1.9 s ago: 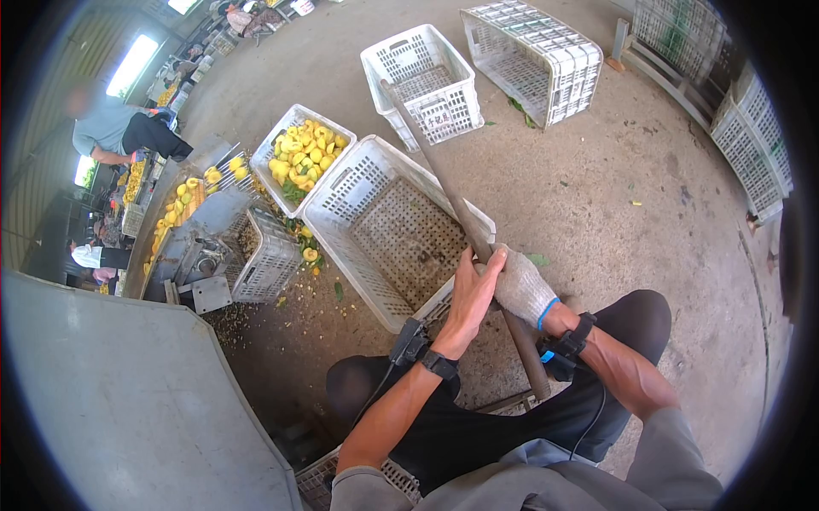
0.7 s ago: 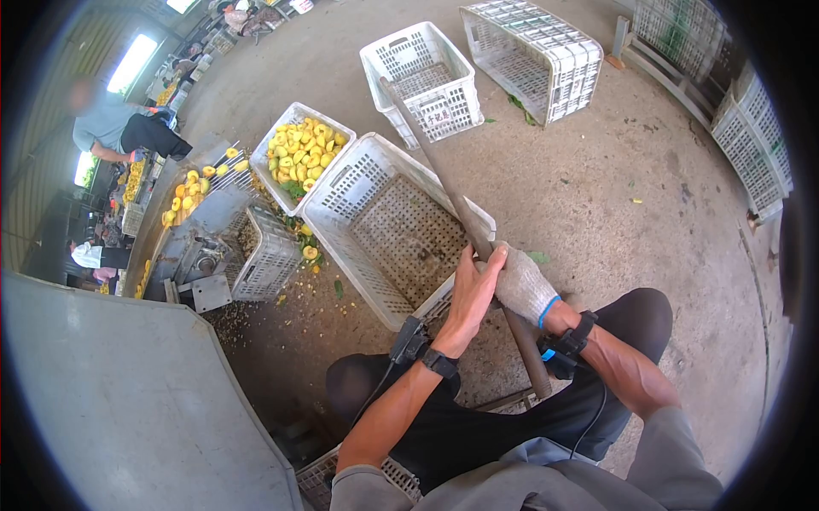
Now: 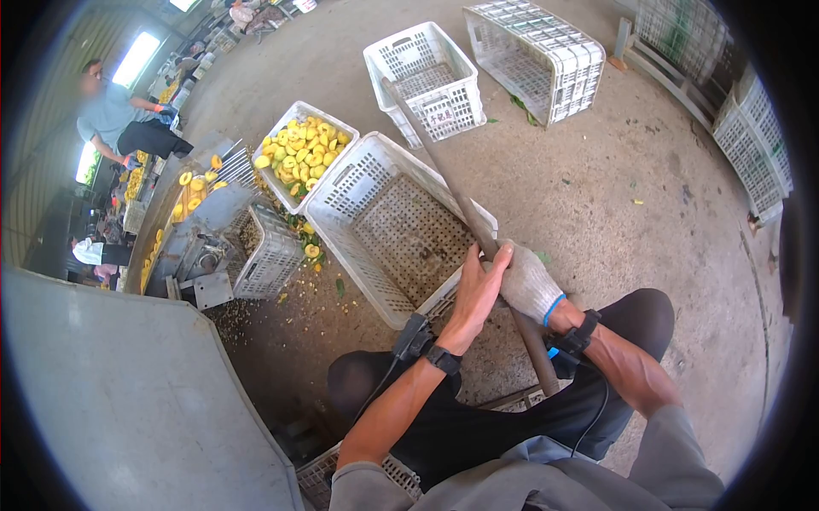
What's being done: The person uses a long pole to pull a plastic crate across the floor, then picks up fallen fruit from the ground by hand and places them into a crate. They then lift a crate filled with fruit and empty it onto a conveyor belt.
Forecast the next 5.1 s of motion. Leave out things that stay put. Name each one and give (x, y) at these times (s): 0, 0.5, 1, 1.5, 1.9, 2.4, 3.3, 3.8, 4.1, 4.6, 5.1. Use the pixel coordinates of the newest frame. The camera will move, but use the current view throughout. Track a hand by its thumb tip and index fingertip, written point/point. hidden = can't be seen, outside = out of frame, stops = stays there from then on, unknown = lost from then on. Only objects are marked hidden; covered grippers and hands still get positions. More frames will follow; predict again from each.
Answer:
long brown pole: (479, 230) (489, 245) (507, 290) (494, 321) (490, 330) (490, 328) (470, 303) (463, 302) (452, 299) (441, 304) (440, 306)
left hand: (508, 246)/(494, 243) (521, 245)/(527, 248) (509, 257)/(514, 263) (477, 271)/(468, 278) (475, 281)/(459, 288) (475, 280)/(456, 284) (451, 261)/(447, 271) (457, 261)/(458, 274) (458, 268)/(451, 279) (444, 269)/(447, 282) (445, 272)/(443, 285)
right hand: (491, 267)/(492, 258) (545, 345)/(543, 328) (601, 455)/(611, 406) (633, 473)/(637, 427) (608, 467)/(610, 434) (611, 462)/(610, 435) (598, 433)/(598, 398) (572, 419)/(569, 380) (570, 416)/(568, 379) (551, 424)/(557, 387) (550, 425)/(555, 387)

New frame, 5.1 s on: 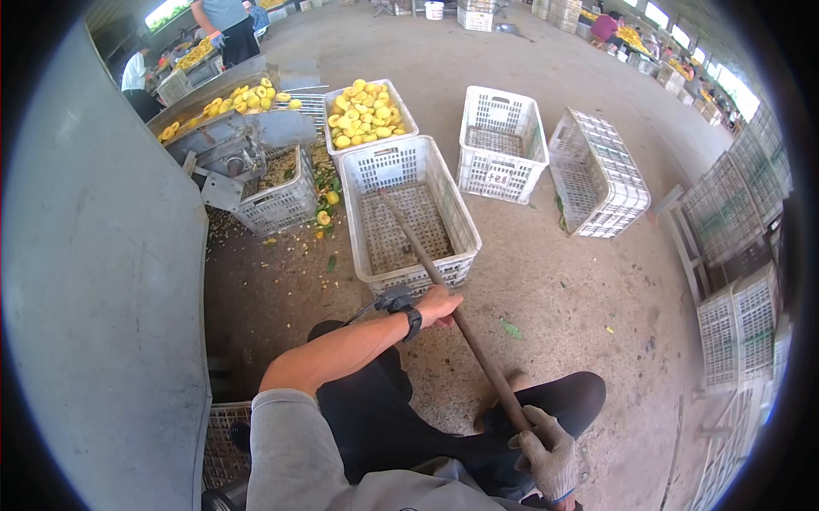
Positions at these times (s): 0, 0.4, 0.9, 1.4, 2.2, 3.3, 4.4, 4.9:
long brown pole: (456, 317) (456, 316) (458, 315) (458, 315) (456, 312) (469, 345) (427, 219) (401, 163)
white plastic crate with dirty bottom: (406, 217) (406, 217) (406, 217) (406, 217) (406, 217) (423, 217) (385, 162) (370, 136)
left hand: (459, 296)/(448, 306) (463, 297)/(448, 299) (462, 294)/(452, 303) (461, 294)/(451, 302) (461, 294)/(453, 304) (447, 291)/(449, 301) (413, 191)/(418, 199) (408, 182)/(419, 203)
right hand: (526, 436)/(531, 412) (526, 436)/(531, 412) (526, 437)/(531, 412) (527, 436)/(531, 412) (529, 435)/(529, 412) (525, 454)/(535, 432) (475, 261)/(475, 248) (435, 186)/(440, 182)

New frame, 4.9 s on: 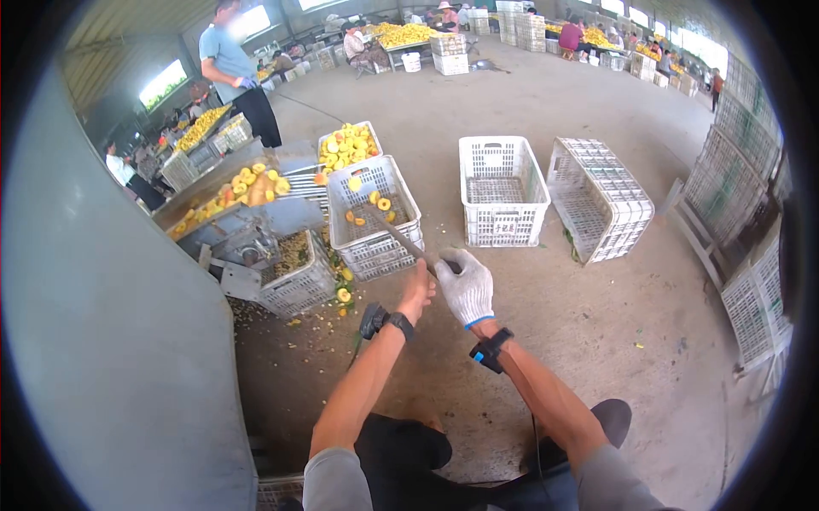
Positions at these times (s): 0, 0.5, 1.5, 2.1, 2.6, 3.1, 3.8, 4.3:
long brown pole: (407, 244) (427, 250) (591, 250) (602, 202) (659, 338) (674, 399) (541, 422) (571, 399)
white plastic crate with red lettering: (502, 190) (502, 190) (502, 190) (495, 203) (495, 268) (484, 312) (384, 335) (375, 354)
left hand: (417, 260)/(431, 276) (470, 275)/(482, 289) (585, 237)/(589, 242) (569, 193)/(575, 199) (636, 306)/(641, 305) (670, 372)/(674, 371) (561, 403)/(566, 405) (584, 373)/(591, 377)
right hand: (442, 266)/(447, 260) (493, 301)/(490, 281) (688, 340)/(697, 318) (708, 174)/(716, 169) unknown

